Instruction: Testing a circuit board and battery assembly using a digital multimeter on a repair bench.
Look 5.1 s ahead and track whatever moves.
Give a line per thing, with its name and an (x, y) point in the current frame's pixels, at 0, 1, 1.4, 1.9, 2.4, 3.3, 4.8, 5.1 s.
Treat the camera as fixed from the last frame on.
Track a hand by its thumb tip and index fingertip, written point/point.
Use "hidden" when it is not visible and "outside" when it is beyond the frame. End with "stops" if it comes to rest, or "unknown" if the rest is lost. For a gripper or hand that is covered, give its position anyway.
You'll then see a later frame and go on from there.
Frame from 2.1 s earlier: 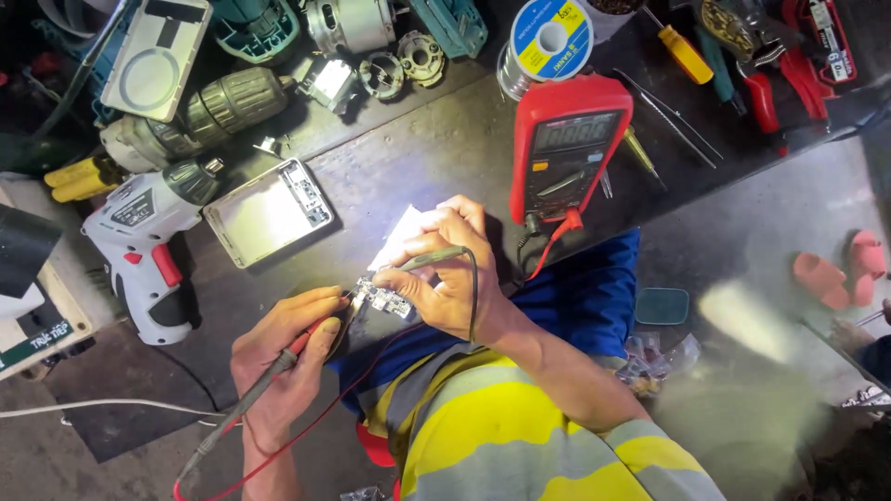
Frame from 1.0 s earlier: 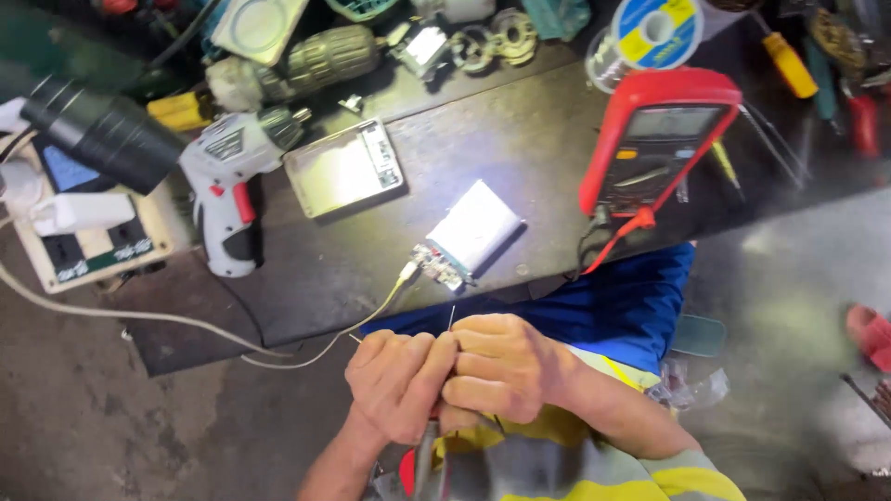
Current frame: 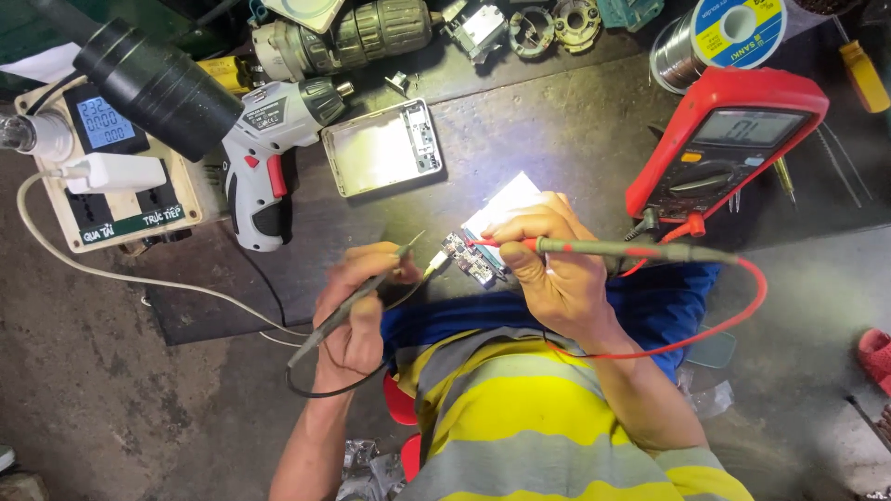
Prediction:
red multimeter test probe: (596, 248) (568, 233) (565, 231) (565, 230) (566, 230) (569, 229) stops
black multimeter test probe: (348, 305) (383, 299) stops
left hand: (367, 304)/(391, 260) (429, 268)/(430, 248) (429, 270)/(429, 248) (429, 270)/(430, 250) (429, 270)/(431, 254) (435, 265)/(436, 251) stops
right hand: (500, 247)/(493, 239) (479, 233)/(493, 231) stops

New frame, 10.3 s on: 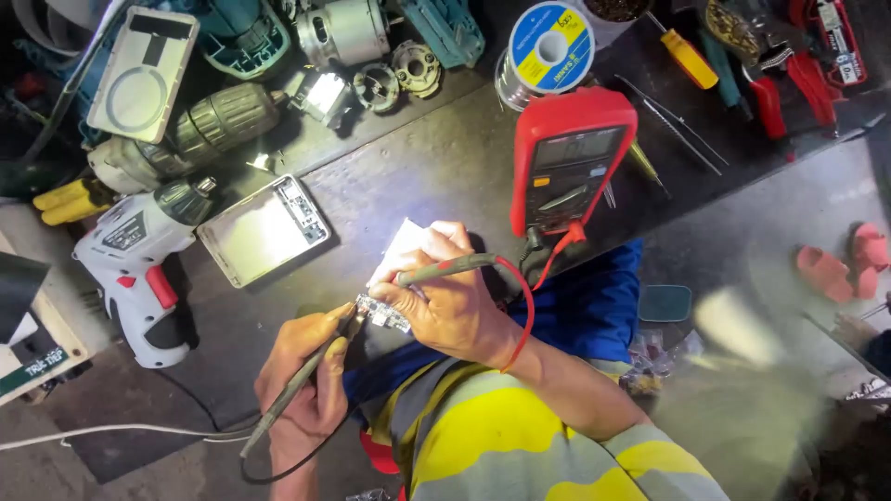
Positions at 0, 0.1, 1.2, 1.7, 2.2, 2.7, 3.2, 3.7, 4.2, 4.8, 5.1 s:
red multimeter test probe: (440, 269) (441, 267) (438, 268) (498, 388) (458, 457) (367, 423) (351, 411) (262, 412) (264, 406) stops
black multimeter test probe: (301, 379) (301, 377) (300, 375) (277, 433) (360, 459) (488, 285) (434, 273) (428, 273) (430, 271) (426, 268) (423, 268)
left hand: (331, 344)/(337, 326) (331, 344)/(336, 328) (335, 342)/(338, 324) (307, 402)/(289, 352) (386, 441)/(375, 365) (330, 409)/(324, 375) (309, 364)/(311, 347) (323, 344)/(317, 333) (337, 338)/(322, 328) (335, 340)/(325, 331) (327, 344)/(320, 345)
right hand: (375, 283)/(384, 284) (374, 285)/(383, 284) (377, 284)/(387, 287) (410, 357)/(407, 339) (392, 439)/(385, 412) (440, 306)/(455, 287) (392, 289)/(407, 279) (384, 289)/(395, 282) (388, 287)/(397, 279) (383, 286)/(392, 277) (384, 286)/(390, 281)

